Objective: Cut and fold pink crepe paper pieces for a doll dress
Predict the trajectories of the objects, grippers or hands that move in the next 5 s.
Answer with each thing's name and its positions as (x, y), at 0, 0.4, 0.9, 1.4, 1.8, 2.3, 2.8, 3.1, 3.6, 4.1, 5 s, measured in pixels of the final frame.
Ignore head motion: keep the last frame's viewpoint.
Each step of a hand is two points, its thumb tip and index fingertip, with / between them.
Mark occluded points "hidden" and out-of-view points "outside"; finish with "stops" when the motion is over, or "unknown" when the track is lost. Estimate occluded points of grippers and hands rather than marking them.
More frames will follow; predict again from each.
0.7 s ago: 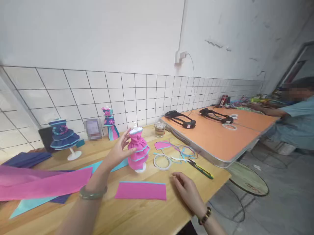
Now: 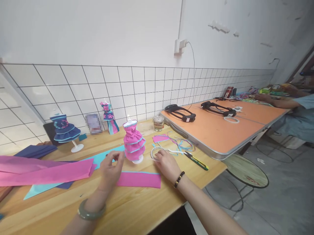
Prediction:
white double-sided tape roll: (158, 153) (158, 154) (159, 156) (163, 156) (159, 156) (157, 153) (157, 153) (157, 153) (157, 157) (156, 157) (155, 161)
left hand: (123, 155)/(123, 157) (142, 168)/(144, 164) (143, 170)/(145, 169) (142, 177)/(146, 177) (142, 173)/(144, 176) (141, 170)/(144, 173) (143, 173)/(148, 175) (144, 172)/(147, 171) (145, 168)/(143, 167) (149, 171)/(148, 171) (149, 172)/(149, 173)
right hand: (157, 161)/(156, 159) (158, 162)/(158, 164) (160, 170)/(155, 168) (158, 166)/(157, 166) (155, 166)/(154, 167) (155, 162)/(154, 163) (154, 163)/(153, 163) (152, 164)/(152, 162) (151, 162)/(151, 159) (160, 158)/(160, 156) (192, 161)/(188, 157)

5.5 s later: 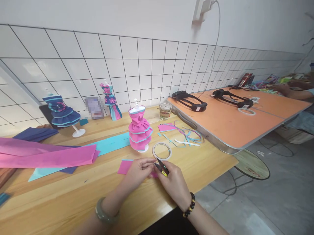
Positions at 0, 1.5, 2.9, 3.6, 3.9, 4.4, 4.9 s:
black and yellow thread snips: (162, 167) (173, 161) (172, 166) (170, 167) (170, 168) (171, 165) (171, 160)
small piece of white tape: hidden (158, 165) (161, 168) (159, 173) stops
left hand: (155, 166)/(158, 162) (157, 165)/(156, 172) (162, 168)/(159, 174) (163, 170)/(163, 158) (164, 173)/(162, 157) (163, 172)/(160, 155) (163, 172)/(160, 153)
right hand: (157, 168)/(155, 168) (163, 165)/(165, 168) (164, 166)/(163, 172) (164, 168)/(161, 172) (165, 170)/(160, 169) (165, 167)/(163, 167) (169, 162)/(168, 166)

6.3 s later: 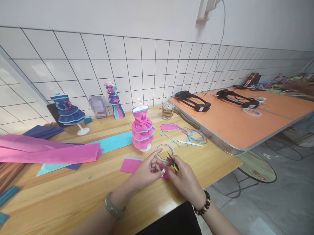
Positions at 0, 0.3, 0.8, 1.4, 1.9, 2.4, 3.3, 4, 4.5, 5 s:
black and yellow thread snips: (173, 163) (177, 157) (172, 162) (169, 169) (169, 169) (173, 173) (171, 169) (196, 163) (191, 160) (193, 159)
small piece of white tape: (163, 172) (163, 172) (162, 170) (163, 172) (163, 172) (163, 171) (160, 165) hidden hidden (154, 150)
left hand: (165, 173)/(162, 150) (165, 175)/(166, 155) (163, 172)/(161, 149) (164, 175)/(164, 150) (165, 175)/(163, 150) (163, 173)/(162, 150) (156, 157)/(157, 159) (158, 165)/(159, 147) (155, 163)/(156, 147) (152, 161)/(154, 149)
right hand: (169, 167)/(167, 164) (167, 167)/(169, 160) (174, 164)/(173, 170) (171, 171)/(175, 181) (171, 171)/(176, 180) (169, 175)/(173, 181) (168, 174)/(171, 173) (193, 166)/(196, 168) (185, 158)/(181, 154) (155, 146)/(154, 153)

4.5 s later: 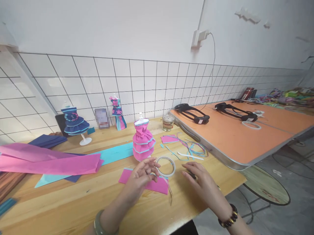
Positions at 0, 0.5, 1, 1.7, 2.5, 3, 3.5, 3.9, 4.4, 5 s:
left hand: (155, 176)/(156, 159) (152, 174)/(154, 161) (136, 151)/(132, 146) (140, 136)/(135, 125) (143, 136)/(137, 123) (142, 135)/(136, 123) (142, 135)/(135, 122) (140, 134)/(135, 121) (139, 134)/(133, 119) (139, 134)/(133, 119)
right hand: (184, 172)/(181, 167) (155, 159)/(154, 166) (159, 149)/(158, 153) (149, 133)/(149, 133) (145, 131)/(146, 133) (145, 130)/(147, 133) (144, 131)/(146, 134) (143, 130)/(146, 133) (145, 130)/(145, 133) (147, 129)/(145, 129)

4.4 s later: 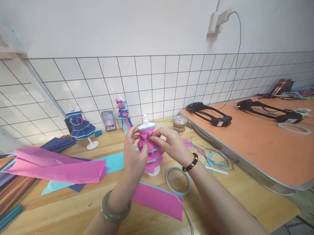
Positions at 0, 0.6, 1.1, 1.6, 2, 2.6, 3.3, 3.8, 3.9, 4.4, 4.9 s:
left hand: (146, 142)/(138, 125) (145, 143)/(138, 125) (146, 142)/(136, 125) (146, 144)/(134, 126) (144, 143)/(139, 140) (141, 142)/(142, 143) (144, 143)/(144, 139) (145, 144)/(146, 139) (145, 144)/(146, 139) (143, 146)/(142, 135) (142, 144)/(140, 134)
right hand: (152, 138)/(153, 141) (155, 137)/(153, 137) (153, 138)/(154, 127) (153, 138)/(155, 122) stops

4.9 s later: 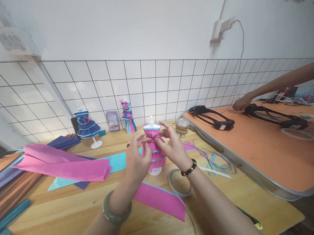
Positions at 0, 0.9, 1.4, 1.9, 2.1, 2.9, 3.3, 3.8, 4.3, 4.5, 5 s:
pink ruffled paper dress on mini mannequin: (154, 149) (152, 149) (152, 149) (152, 150) (154, 150) (153, 150) (156, 149) (163, 146) (161, 150) (158, 152) (155, 149)
left hand: (147, 144)/(146, 135) (147, 141)/(143, 128) (147, 141)/(143, 128) (148, 142)/(144, 129) (146, 141)/(142, 129) (149, 141)/(143, 127) (152, 144)/(146, 128) (154, 146)/(155, 130) (158, 147)/(149, 128) (157, 146)/(147, 128) (156, 144)/(144, 126)
right hand: (158, 138)/(159, 123) (155, 139)/(157, 124) (153, 141)/(155, 125) (155, 139)/(157, 123) (158, 139)/(158, 122) (159, 143)/(158, 139) (161, 144)/(156, 138) (165, 139)/(166, 134) (164, 143)/(165, 136) (162, 145)/(160, 137) (160, 144)/(157, 136)

